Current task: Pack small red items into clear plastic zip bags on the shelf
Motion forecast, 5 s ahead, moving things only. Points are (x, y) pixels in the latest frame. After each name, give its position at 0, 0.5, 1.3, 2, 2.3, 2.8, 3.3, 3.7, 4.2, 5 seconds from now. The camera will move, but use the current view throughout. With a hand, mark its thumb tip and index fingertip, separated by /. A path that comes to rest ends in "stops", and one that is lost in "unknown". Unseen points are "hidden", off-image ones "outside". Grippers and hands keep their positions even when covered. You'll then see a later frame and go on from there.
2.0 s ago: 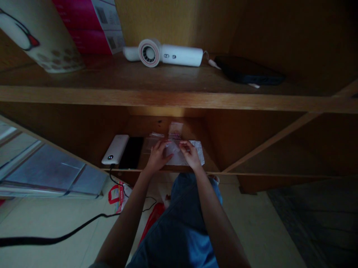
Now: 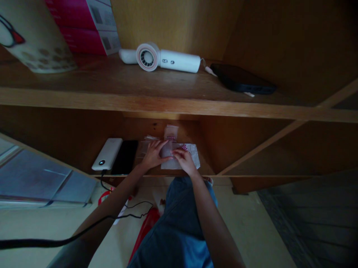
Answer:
small clear plastic zip bag: (167, 150) (172, 148) (171, 149) (171, 150) (171, 148) (172, 150) (172, 150) stops
left hand: (171, 158)/(169, 142) (176, 153)/(174, 140) (175, 154)/(173, 142) (177, 157)/(174, 144) (176, 155)/(174, 142) (176, 157)/(174, 144) (176, 158)/(175, 144) (176, 158)/(175, 145) (176, 156)/(175, 142) (175, 154)/(173, 143)
right hand: (173, 153)/(169, 154) (192, 147)/(190, 145) (188, 149)/(187, 149) (177, 149)/(176, 150) (187, 146)/(186, 145) (187, 151)/(186, 150) (183, 149)/(182, 149) (177, 149)/(176, 151) (181, 147)/(180, 150) (187, 148)/(186, 150)

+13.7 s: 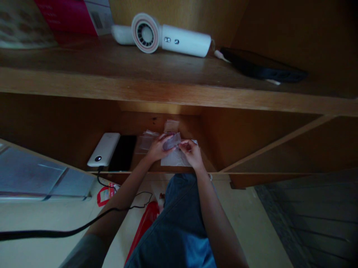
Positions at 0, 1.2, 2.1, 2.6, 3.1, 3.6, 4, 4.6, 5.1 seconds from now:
small clear plastic zip bag: (172, 141) (176, 140) (176, 140) (177, 143) (177, 145) (178, 147) (177, 144) stops
right hand: (180, 145)/(180, 145) (187, 144)/(189, 138) (186, 141)/(184, 144) (186, 142)/(184, 145) (187, 139)/(185, 141) (187, 140)/(185, 141) (185, 142)/(183, 145) (184, 141)/(183, 143) (184, 142)/(184, 146)

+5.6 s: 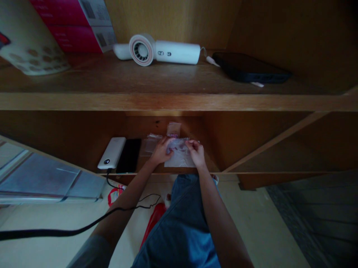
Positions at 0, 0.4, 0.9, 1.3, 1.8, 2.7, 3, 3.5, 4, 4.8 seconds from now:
small clear plastic zip bag: (178, 145) (179, 144) (178, 144) (173, 127) (174, 129) stops
small clear plastic zip bag: (150, 144) (150, 144) (150, 144) hidden hidden (154, 141) (155, 142) (158, 147) (170, 149) (177, 149)
left hand: (172, 150)/(176, 139) (173, 145)/(176, 144) (172, 143)/(174, 145) (169, 129)/(169, 130) (173, 132)/(172, 131) (157, 147)/(151, 139) (158, 147)/(153, 142) (155, 144)/(158, 142) (169, 144)/(170, 140) (182, 159)/(181, 141)
right hand: (187, 142)/(186, 144) (188, 141)/(186, 145) (189, 139)/(187, 138) (189, 139)/(189, 136) (189, 139)/(187, 138) (191, 139)/(187, 139) (191, 140)/(188, 140) (186, 142)/(184, 143) (178, 149)/(179, 146) (182, 147)/(181, 151)

